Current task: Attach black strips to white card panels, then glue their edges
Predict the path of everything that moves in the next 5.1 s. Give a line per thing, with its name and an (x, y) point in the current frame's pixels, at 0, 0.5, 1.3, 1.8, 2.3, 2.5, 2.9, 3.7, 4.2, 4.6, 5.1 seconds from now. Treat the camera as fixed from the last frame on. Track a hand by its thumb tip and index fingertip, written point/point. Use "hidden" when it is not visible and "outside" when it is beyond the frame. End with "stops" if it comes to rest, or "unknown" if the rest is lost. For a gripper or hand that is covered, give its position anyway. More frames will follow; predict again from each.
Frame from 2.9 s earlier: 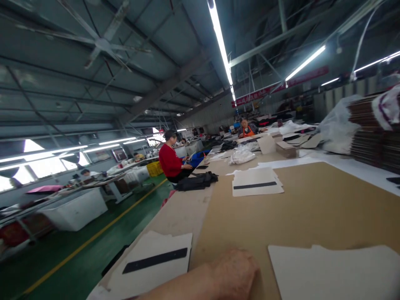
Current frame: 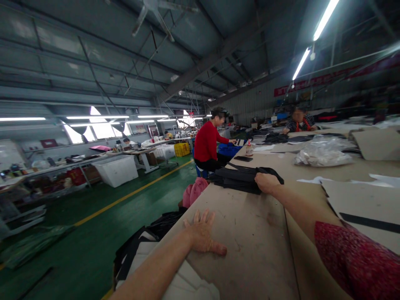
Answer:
black strip: hidden hidden hidden hidden (269, 199) (332, 261) hidden hidden hidden hidden hidden
right hand: (255, 186)/(257, 182) (257, 199)/(259, 195) (254, 197)/(255, 193) (253, 196)/(254, 192) (315, 187)/(315, 195) outside unknown

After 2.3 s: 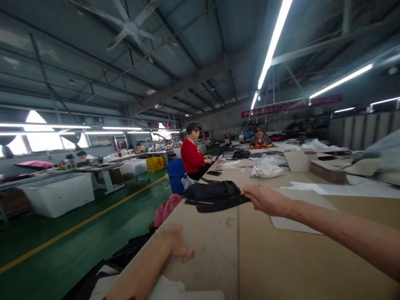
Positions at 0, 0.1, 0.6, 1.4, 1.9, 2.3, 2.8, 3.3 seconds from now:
black strip: (222, 205) (247, 236) outside outside outside outside outside outside
left hand: (194, 258)/(187, 224) (205, 236)/(203, 210) outside outside outside outside outside outside
right hand: (247, 194)/(247, 199) (284, 213)/(289, 223) unknown

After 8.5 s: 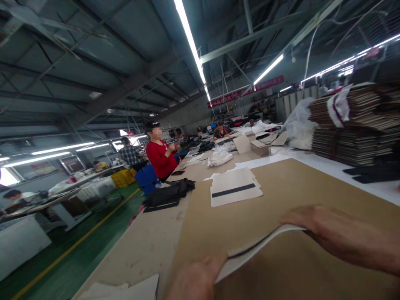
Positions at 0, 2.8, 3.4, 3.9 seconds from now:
white card panel: (258, 248) (235, 192) stops
black strip: (255, 245) (232, 192) stops

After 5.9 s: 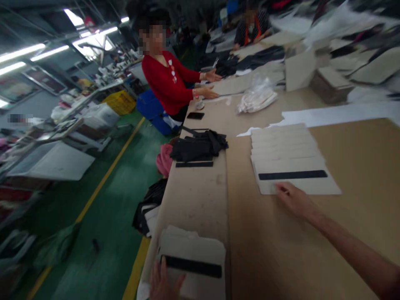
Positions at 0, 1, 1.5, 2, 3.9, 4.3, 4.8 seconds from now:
white card panel with black strip: (191, 267) (253, 219) (292, 187) (297, 190) hidden hidden hidden
right hand: (276, 193)/(271, 188) (278, 196)/(278, 198) (317, 165)/(319, 167) (253, 223)/(249, 218) (263, 219)/(259, 216) (222, 260)/(217, 250) (217, 255)/(213, 255)

